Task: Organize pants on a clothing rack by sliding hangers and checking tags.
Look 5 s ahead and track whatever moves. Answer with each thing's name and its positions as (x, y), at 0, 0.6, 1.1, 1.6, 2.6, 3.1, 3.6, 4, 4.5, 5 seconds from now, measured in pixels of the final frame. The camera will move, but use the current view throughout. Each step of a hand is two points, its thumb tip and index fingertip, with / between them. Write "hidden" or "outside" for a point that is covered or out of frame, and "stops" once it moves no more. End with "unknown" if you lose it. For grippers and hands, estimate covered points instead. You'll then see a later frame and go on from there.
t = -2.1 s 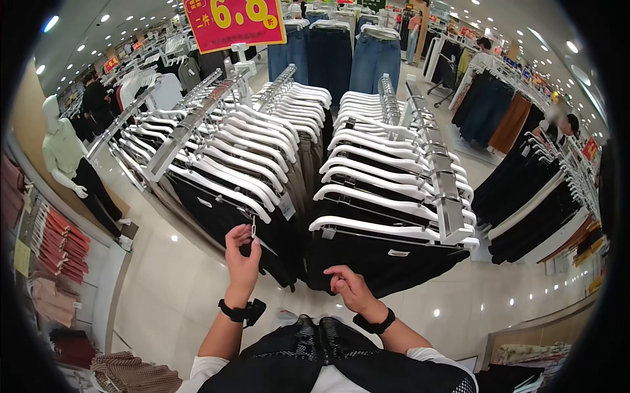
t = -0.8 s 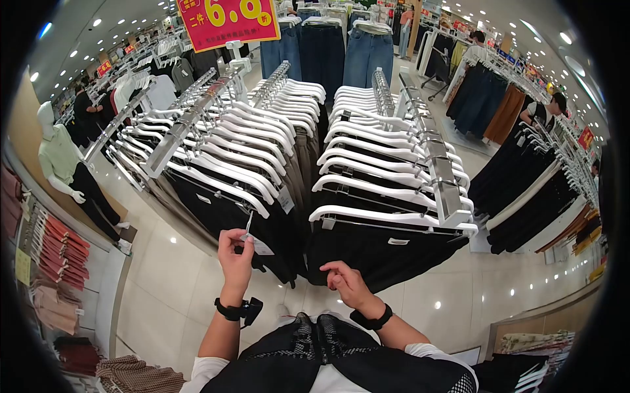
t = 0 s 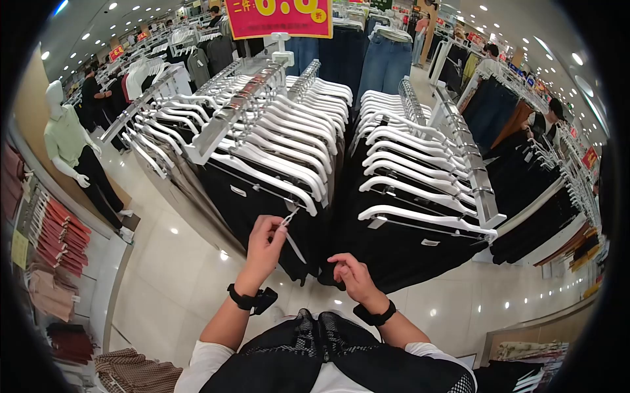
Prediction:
white price tag: (293, 246) (279, 230) (276, 230) (273, 230) (304, 232) stops
left hand: (284, 227)/(284, 224) (292, 230)/(282, 231) (287, 231)/(277, 236) (282, 229)/(274, 234) (283, 245)/(285, 247) (274, 343)/(274, 346) (253, 346)/(253, 346) (227, 327)/(229, 328) (243, 314)/(242, 316) (281, 348)/(278, 348)
right hand: (338, 267)/(331, 260) (320, 272)/(315, 264) (307, 291)/(307, 281) (305, 286)/(305, 277) (366, 279)/(360, 274) (307, 283)/(301, 279) (286, 294)/(290, 293) (353, 345)/(353, 350) (333, 343)/(336, 348) (377, 336)/(376, 339)

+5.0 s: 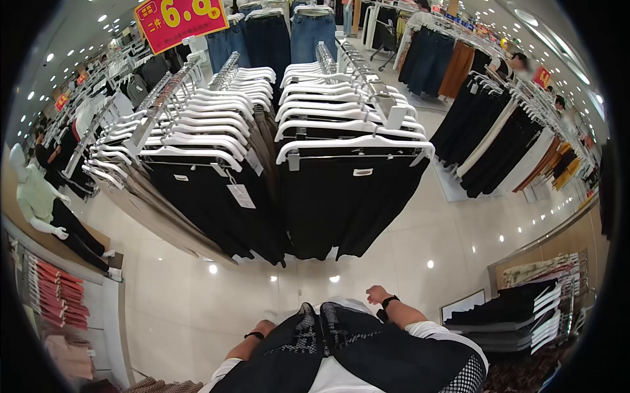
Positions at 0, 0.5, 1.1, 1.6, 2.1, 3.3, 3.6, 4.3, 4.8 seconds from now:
black pants on white hanger: (349, 195) (349, 195) (348, 198) (346, 224) (335, 233) (343, 200) (342, 212) (359, 202) (422, 108)
black pants on white hanger: (331, 95) (331, 95) (331, 95) (331, 95) (331, 95) (331, 95) (331, 95) (365, 115) (356, 104)
black pants on white hanger: (329, 84) (329, 84) (329, 84) (329, 84) (329, 84) (329, 84) (329, 84) (358, 108) (348, 96)
left hand: (275, 328)/(273, 329) (278, 284)/(278, 284) (313, 234)/(303, 228) (303, 263)/(296, 255) (303, 247)/(299, 241) (368, 219)/(357, 212) (370, 225)/(363, 220) (366, 206)/(356, 203) (433, 156)/(418, 156)
right hand: (365, 292)/(365, 296) (384, 255)/(381, 254) (379, 216)/(379, 208) (383, 244)/(387, 245) (375, 235)/(375, 225) (388, 171)/(377, 155) (397, 161)/(388, 152) (409, 120)/(390, 105) (397, 103)/(392, 88)

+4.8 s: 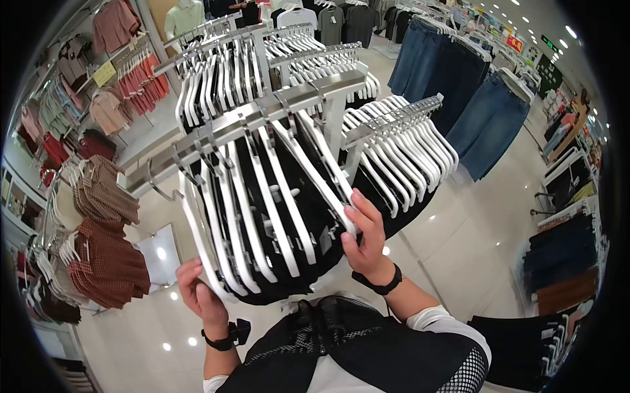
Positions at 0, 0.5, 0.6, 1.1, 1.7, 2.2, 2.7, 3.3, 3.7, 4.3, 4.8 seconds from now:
black pants on white hanger: (200, 241) (207, 238) (199, 233) (180, 222) (157, 209) (157, 206) (166, 206) (163, 208) (165, 210) (191, 223) (216, 235)
black pants on white hanger: (219, 236) (215, 223) (211, 221) (215, 211) (215, 210) (214, 210) (216, 209) (214, 207) (214, 208) (214, 208) (223, 219)
black pants on white hanger: (234, 228) (233, 215) (227, 215) (235, 206) (236, 207) (225, 214) (227, 209) (224, 208) (223, 214) (235, 202) (238, 207)
black pants on white hanger: (250, 218) (247, 209) (241, 206) (249, 203) (252, 202) (244, 207) (248, 206) (244, 202) (240, 208) (253, 202) (254, 201)
black pants on white hanger: (274, 211) (274, 211) (274, 211) (279, 181) (275, 191) (267, 200) (273, 201) (271, 195) (269, 198) (277, 201) (277, 201)
black pants on white hanger: (292, 201) (301, 188) (303, 184) (293, 174) (286, 186) (276, 195) (290, 197) (289, 193) (289, 196) (296, 195) (296, 195)
black pants on white hanger: (317, 179) (314, 177) (315, 171) (310, 168) (314, 189) stops
black pants on white hanger: (333, 165) (332, 163) (331, 159) (335, 161) (344, 179) (344, 179) (344, 179) (344, 179) (344, 179) (335, 166) (333, 165)
left hand: (200, 288)/(199, 268) (269, 275)/(265, 260) (261, 275)/(255, 259) (254, 278)/(249, 251) (216, 290)/(222, 259) (211, 286)/(220, 258) (222, 283)/(228, 257) (226, 286)/(230, 257) (232, 284)/(233, 256) (268, 273)/(263, 244) (298, 259)/(259, 234)
right hand: (343, 233)/(344, 209) (336, 243)/(322, 227) (341, 237)/(329, 218) (288, 261)/(285, 236) (258, 263)/(248, 235) (231, 263)/(237, 234) (236, 262)/(237, 234) (231, 271)/(237, 237) (235, 283)/(248, 239) (347, 242)/(355, 207) (358, 236)/(357, 204)

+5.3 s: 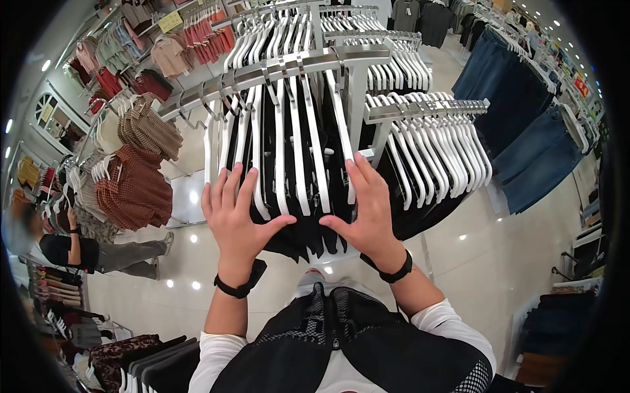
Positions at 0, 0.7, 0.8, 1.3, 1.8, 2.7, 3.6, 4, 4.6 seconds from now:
black pants on white hanger: (209, 157) (197, 150) (194, 148) (184, 151) (185, 149) (231, 161) hidden hidden hidden
black pants on white hanger: (225, 149) (214, 144) (212, 141) (205, 147) (206, 147) (245, 159) hidden hidden hidden
black pants on white hanger: (241, 145) (234, 141) (233, 139) (229, 146) (229, 148) (260, 159) hidden hidden hidden
black pants on white hanger: (258, 147) (249, 141) (248, 139) (249, 148) (249, 150) (276, 158) hidden hidden hidden
black pants on white hanger: (342, 128) (338, 136) (340, 135) (341, 137) (344, 141) (340, 160) hidden hidden hidden
left hand: (293, 213)/(252, 171) (264, 201)/(247, 172) (261, 201)/(246, 173) (249, 217)/(248, 190) (245, 220)/(249, 196) (416, 237)/(432, 217) (448, 176)/(444, 149) (454, 182)/(441, 148) (455, 159)/(439, 139)
right hand: (323, 216)/(350, 162) (328, 195)/(344, 160) (330, 191)/(346, 158) (334, 190)/(341, 161) (334, 195)/(349, 170) (432, 219)/(438, 194) (480, 169)/(487, 149) (475, 160)/(473, 143) (478, 170)/(471, 149)

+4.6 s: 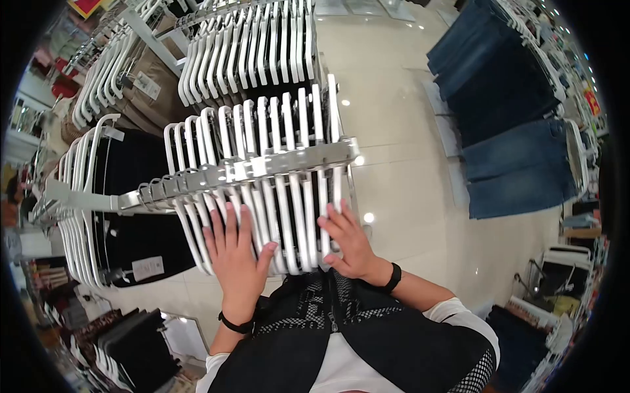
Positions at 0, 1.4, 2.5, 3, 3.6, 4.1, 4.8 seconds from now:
light grey pants on white hanger: hidden (336, 38) (317, 65) (324, 63) (334, 60) (345, 39) (346, 42)
left hand: (270, 241)/(243, 209) (377, 97)/(361, 79) (331, 96)/(319, 111) (353, 92)/(344, 103) (376, 90)/(367, 99) (375, 76)/(365, 77) (398, 70)/(380, 70)
right hand: (322, 256)/(322, 218) (388, 80)/(380, 57) (322, 60)/(314, 61) (353, 60)/(345, 64) (356, 48)/(350, 57) (358, 19)/(345, 27) (345, 20)/(335, 31)

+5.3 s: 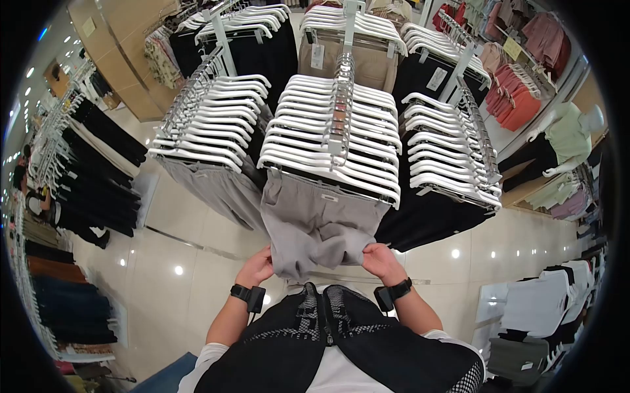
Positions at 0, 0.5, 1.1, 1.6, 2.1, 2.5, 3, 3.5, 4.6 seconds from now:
light grey pants on white hanger: (321, 224) (308, 218) (308, 218) (315, 191) (310, 178) (321, 172) (332, 173) (337, 170) (300, 169)
left hand: (276, 251)/(282, 239) (261, 222)/(276, 223) (266, 221)/(278, 221) (265, 188)/(271, 180) (294, 157)/(298, 137) (288, 154)/(298, 137) (297, 142)/(294, 115) (299, 143)/(294, 115) (297, 151)/(290, 122)
right hand: (366, 250)/(350, 236) (353, 232)/(338, 225) (357, 237)/(342, 229) (399, 210)/(397, 206) (371, 174)/(380, 155) (367, 170)/(378, 146) (372, 165)/(378, 136) (372, 163)/(376, 135) (374, 157)/(379, 133)

